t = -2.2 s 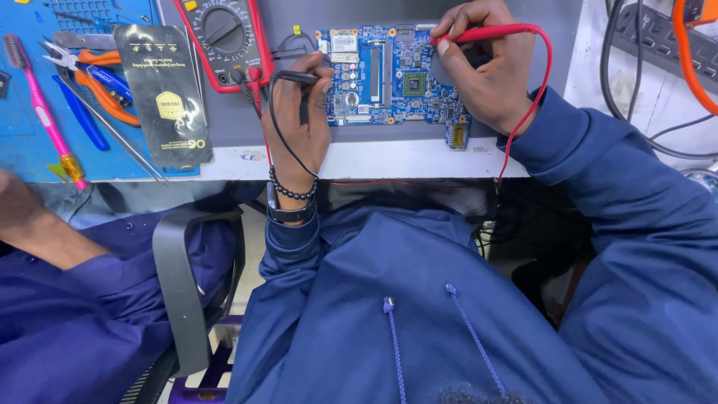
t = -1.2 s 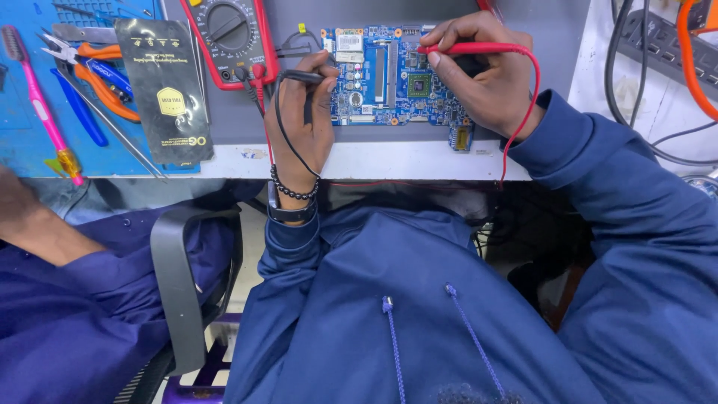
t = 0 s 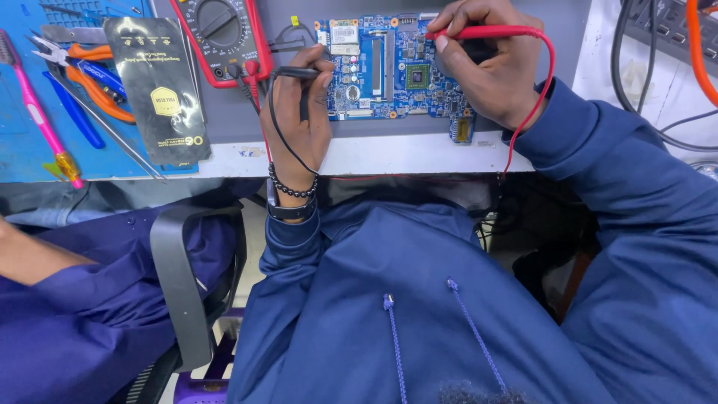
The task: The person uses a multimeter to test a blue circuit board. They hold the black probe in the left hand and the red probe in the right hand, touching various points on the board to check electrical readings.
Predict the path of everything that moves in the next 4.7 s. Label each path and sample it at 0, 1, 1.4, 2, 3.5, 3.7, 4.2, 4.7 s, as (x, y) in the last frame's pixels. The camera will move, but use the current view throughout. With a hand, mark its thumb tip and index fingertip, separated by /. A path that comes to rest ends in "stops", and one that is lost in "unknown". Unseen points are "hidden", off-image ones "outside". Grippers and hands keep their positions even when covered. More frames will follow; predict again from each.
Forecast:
red multimeter probe: (476, 31) (459, 33) (456, 33) (457, 34) (458, 42) stops
right hand: (444, 32)/(450, 31) (437, 39)/(452, 20) (431, 40)/(449, 18) (432, 42)/(447, 22) (430, 43)/(445, 29) (431, 42)/(446, 31) (430, 43)/(444, 32) (428, 49)/(447, 30)

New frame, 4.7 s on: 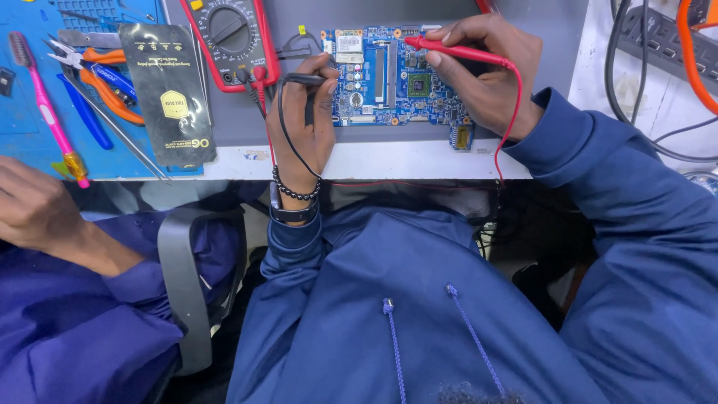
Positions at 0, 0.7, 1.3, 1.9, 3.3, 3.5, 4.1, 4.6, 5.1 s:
red multimeter probe: (453, 50) (442, 45) (416, 56) stops
right hand: (429, 58)/(447, 40) (440, 70)/(436, 35) (432, 76)/(414, 45) (426, 75)/(413, 45) stops

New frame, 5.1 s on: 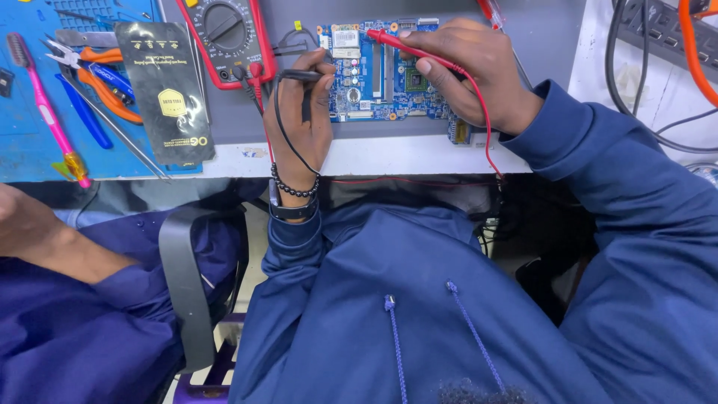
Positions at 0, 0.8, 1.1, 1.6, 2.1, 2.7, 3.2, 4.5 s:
red multimeter probe: (408, 48) (408, 49) (408, 48) (410, 47) (410, 47) (391, 55) (392, 54) (380, 30)
right hand: (421, 69)/(408, 39) (421, 68)/(407, 35) (421, 68)/(406, 39) (422, 66)/(419, 38) (422, 72)/(420, 46) (415, 95)/(401, 61) (416, 97)/(401, 62) (403, 111)/(387, 35)

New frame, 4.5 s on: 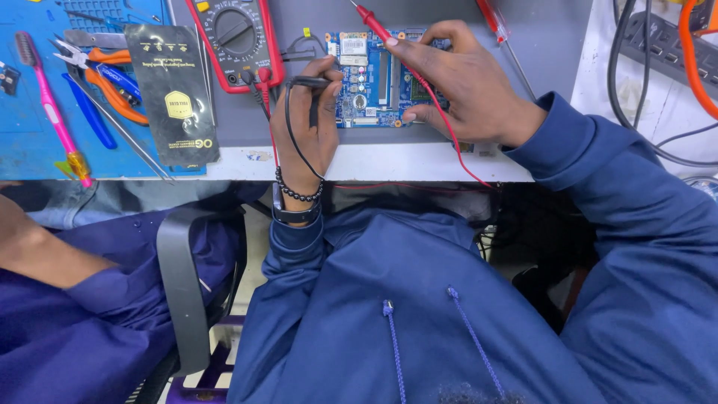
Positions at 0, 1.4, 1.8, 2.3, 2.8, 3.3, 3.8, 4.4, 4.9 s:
red multimeter probe: (388, 39) (424, 34) (426, 33) (427, 33) (433, 37) (454, 36) (476, 48) (457, 52) (458, 48)
right hand: (409, 119)/(394, 43) (447, 89)/(424, 26) (446, 88)/(424, 26) (440, 83)/(424, 25) (443, 83)/(429, 30) (473, 48)/(453, 32) (482, 59)/(469, 45) (437, 70)/(441, 46) (441, 66)/(443, 43)

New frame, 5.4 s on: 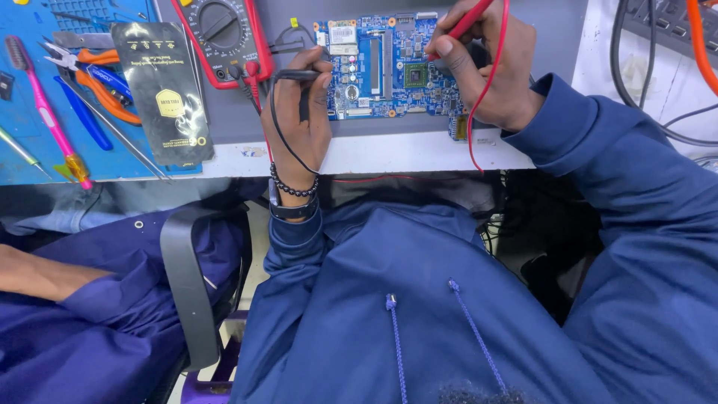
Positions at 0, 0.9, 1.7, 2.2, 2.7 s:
red multimeter probe: (460, 27) (464, 29) (471, 42) (467, 59) (443, 70)
black multimeter probe: (297, 75) (302, 75) (295, 59) stops
right hand: (440, 43)/(446, 24) (449, 41)/(453, 24) (450, 46)/(450, 40) (441, 63)/(435, 50) (419, 71)/(421, 56)

